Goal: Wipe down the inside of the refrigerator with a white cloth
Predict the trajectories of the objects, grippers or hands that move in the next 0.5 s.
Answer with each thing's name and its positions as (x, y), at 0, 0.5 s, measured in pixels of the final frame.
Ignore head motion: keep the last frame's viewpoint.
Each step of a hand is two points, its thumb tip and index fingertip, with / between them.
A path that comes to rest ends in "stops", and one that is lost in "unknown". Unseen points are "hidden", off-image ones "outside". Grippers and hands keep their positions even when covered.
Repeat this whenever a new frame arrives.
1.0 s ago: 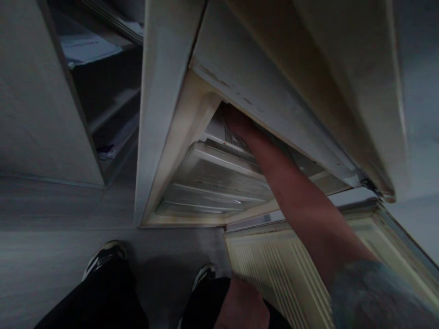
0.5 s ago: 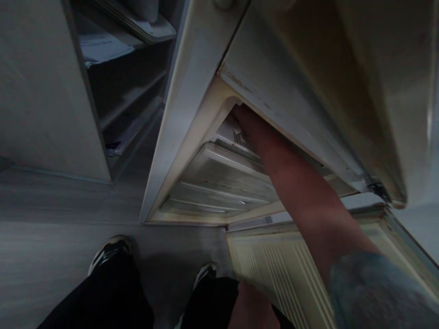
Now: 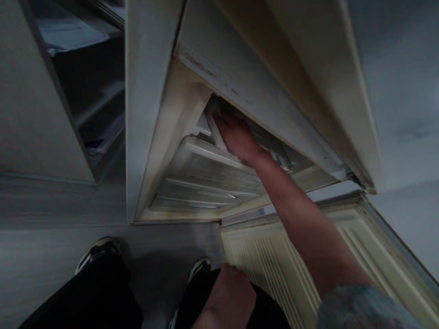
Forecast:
white cloth: (217, 130) (258, 167)
left hand: (242, 294)/(243, 296) (233, 209)/(228, 203)
right hand: (218, 121)/(213, 131) (263, 164)/(257, 167)

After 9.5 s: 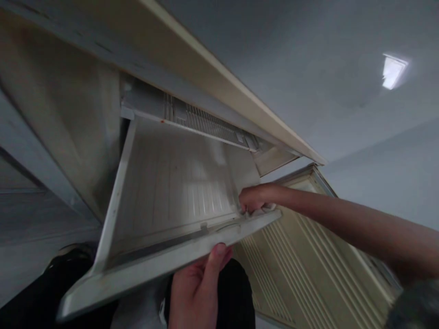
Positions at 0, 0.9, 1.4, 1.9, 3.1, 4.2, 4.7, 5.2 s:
white cloth: (258, 210) (256, 211) (160, 219) (245, 282) (250, 274) (208, 189) hidden hidden
white plastic fridge drawer: (182, 201) (187, 194) (195, 189) (208, 196) (197, 156) stops
white plastic fridge drawer: hidden hidden hidden hidden (191, 186) (174, 233) (176, 231) (181, 234)
left hand: (222, 234)/(228, 245) (225, 236)/(232, 235) (232, 238)/(231, 243) (232, 221)/(223, 217) (195, 181)/(194, 182) (194, 259)/(194, 255) (196, 258)/(196, 255) (198, 258)/(202, 257)
right hand: (251, 212)/(245, 213) (229, 222)/(227, 230) (176, 201)/(161, 201) (238, 305)/(243, 306) (244, 293)/(244, 296) (218, 190)/(220, 189) unknown

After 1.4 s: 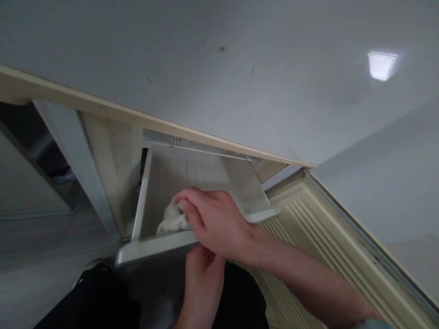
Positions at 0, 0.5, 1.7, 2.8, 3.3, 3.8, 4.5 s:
white cloth: (173, 219) (253, 285) (258, 277) (213, 198) hidden hidden (154, 195)
white plastic fridge drawer: (199, 196) (210, 201) (200, 169) stops
white plastic fridge drawer: hidden hidden (198, 197) (185, 239) (187, 238) (192, 241) (193, 238)
left hand: (231, 236)/(233, 243) (231, 222)/(225, 220) (200, 191)/(200, 192) (204, 263)/(204, 260) (206, 262)/(206, 261) stops
right hand: (184, 205)/(173, 206) (248, 307)/(252, 309) (253, 296)/(253, 299) (222, 198)/(224, 198) unknown

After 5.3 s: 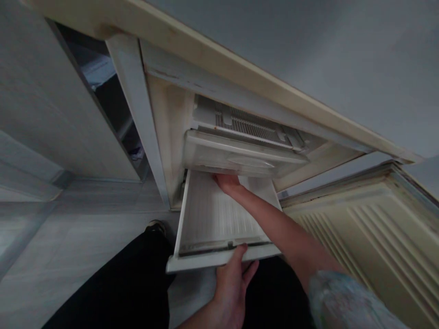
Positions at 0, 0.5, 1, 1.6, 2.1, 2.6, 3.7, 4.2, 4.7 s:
white cloth: (209, 210) (222, 239) (217, 177) (231, 183) (242, 217) (237, 179) hidden hidden (266, 223)
white plastic fridge drawer: (226, 219) (227, 213) (227, 217) (229, 214) (228, 215) (229, 215) (226, 212) stops
left hand: (243, 244)/(242, 243) (244, 243)/(236, 235) (245, 243)/(243, 241) stops
right hand: (212, 176)/(211, 172) (221, 238)/(216, 243) (223, 177)/(218, 173) (239, 187)/(236, 183) (236, 215)/(234, 210) (238, 177)/(236, 174) unknown

